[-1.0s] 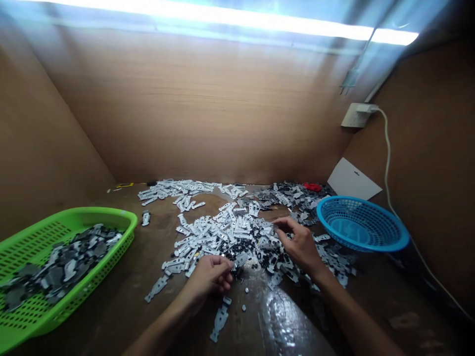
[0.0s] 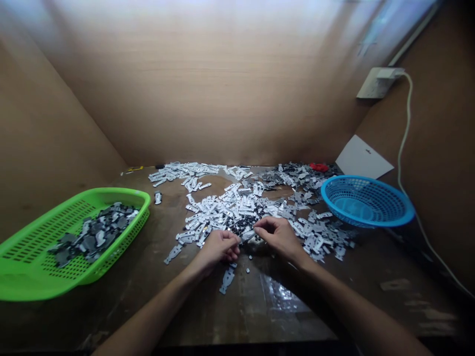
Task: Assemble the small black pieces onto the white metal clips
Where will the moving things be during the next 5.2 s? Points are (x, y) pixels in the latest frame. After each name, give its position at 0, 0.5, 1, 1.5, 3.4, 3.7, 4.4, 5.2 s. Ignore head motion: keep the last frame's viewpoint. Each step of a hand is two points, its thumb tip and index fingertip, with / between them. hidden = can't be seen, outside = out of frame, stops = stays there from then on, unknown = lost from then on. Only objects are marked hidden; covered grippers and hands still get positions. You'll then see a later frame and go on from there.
flat white metal clip: (228, 279) (228, 279) (228, 279) (228, 279) (228, 279) (228, 279) (232, 264) (236, 249)
right hand: (258, 229)/(254, 230) (253, 233)/(253, 231) (254, 230)/(254, 230) (257, 227)/(256, 236) (291, 215)/(288, 214) (286, 211)/(284, 208) (256, 240)/(249, 239) (254, 232)/(250, 231)

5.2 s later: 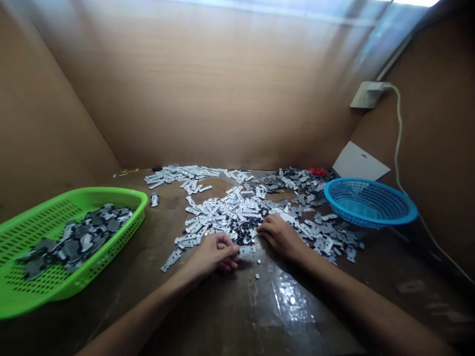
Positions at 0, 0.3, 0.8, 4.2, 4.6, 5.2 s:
right hand: (261, 232)/(257, 231) (262, 233)/(260, 232) (265, 231)/(259, 229) (271, 237)/(271, 227) (271, 225)/(268, 223) (256, 253)/(250, 253)

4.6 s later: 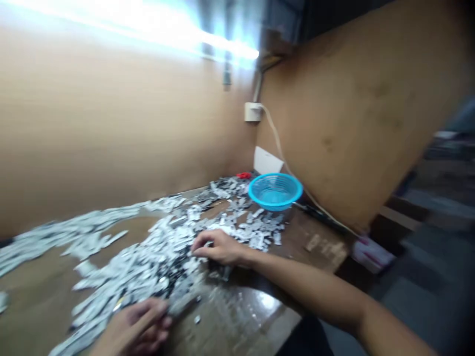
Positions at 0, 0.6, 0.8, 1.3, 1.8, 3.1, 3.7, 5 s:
flat white metal clip: (180, 305) (159, 318) (160, 318) (161, 315) (171, 302) (169, 301) (170, 306) (166, 303)
narrow white metal clip plate: hidden hidden hidden hidden hidden (192, 239) (170, 293) (169, 294)
left hand: (167, 301)/(165, 319) (160, 312)/(163, 325) (160, 311)/(163, 324) (160, 309)/(163, 322) (162, 305)/(161, 322) (160, 306)/(160, 321) (160, 309)/(162, 324) (158, 304)/(158, 320)
right hand: (192, 257)/(191, 255) (177, 304)/(168, 310) (175, 308)/(166, 315) (175, 309)/(167, 314) (208, 233)/(205, 233) (200, 236)/(197, 232) (179, 284)/(184, 278) (179, 279)/(182, 275)

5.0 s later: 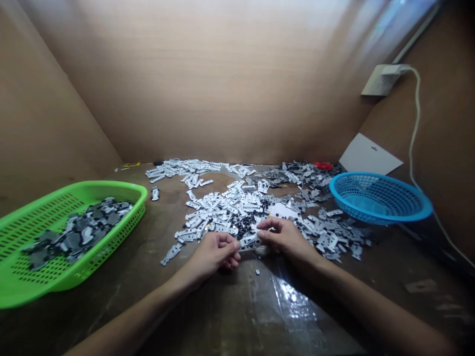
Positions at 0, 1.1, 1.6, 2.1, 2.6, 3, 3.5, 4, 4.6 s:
flat white metal clip: (246, 244) (242, 249) (233, 239) hidden hidden hidden hidden hidden hidden
narrow white metal clip plate: (249, 239) (244, 245) (234, 235) hidden hidden hidden hidden hidden hidden
flat white metal clip: hidden hidden hidden (223, 256) (223, 256) (223, 256) (236, 230) (251, 249) (250, 247)
left hand: (243, 242)/(239, 252) (248, 248)/(246, 252) (236, 235)/(236, 235) (174, 205)/(174, 196) (223, 218)/(221, 214) (237, 227)/(240, 223) (245, 232)/(245, 226) (250, 246)/(243, 246) (249, 246)/(243, 253)
right hand: (260, 233)/(258, 230) (254, 242)/(255, 249) (256, 240)/(252, 233) (270, 224)/(264, 211) (278, 219)/(266, 209) (270, 222)/(263, 220) (259, 234)/(255, 236) (261, 239)/(261, 244) (266, 232)/(265, 234)

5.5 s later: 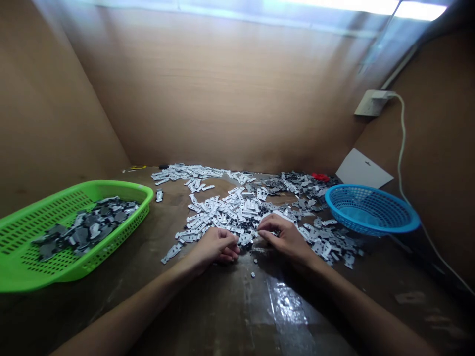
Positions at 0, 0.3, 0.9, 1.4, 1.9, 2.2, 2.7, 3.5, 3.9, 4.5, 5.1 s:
right hand: (263, 231)/(261, 232) (270, 231)/(268, 232) (271, 236)/(269, 239) (269, 223)/(266, 223) (261, 234)/(259, 233) (250, 249)/(245, 246) (250, 249)/(243, 246) (252, 248)/(246, 247) (251, 248)/(247, 248) (295, 211)/(284, 203) (286, 219)/(283, 218)

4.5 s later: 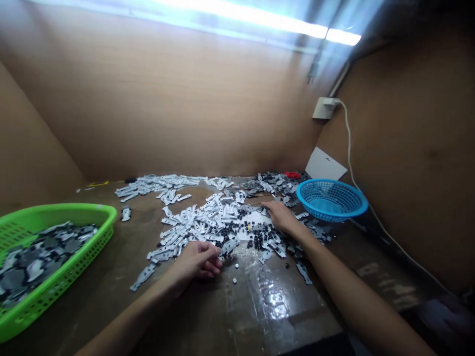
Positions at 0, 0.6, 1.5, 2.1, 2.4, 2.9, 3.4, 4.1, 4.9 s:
flat white metal clip: (229, 247) (230, 247) (227, 249) (226, 252) (226, 253) (224, 253) (223, 252) (221, 255) (221, 255)
narrow white metal clip plate: hidden hidden (234, 231) (239, 263) (230, 259) (226, 249) (224, 283) stops
right hand: (271, 211)/(261, 204) (264, 220)/(260, 218) (244, 229)/(244, 228) (244, 252)/(231, 253) (238, 254)/(232, 256) (235, 250)/(230, 251) (237, 274)/(234, 270) (227, 255)/(224, 256) (229, 256)/(225, 255)

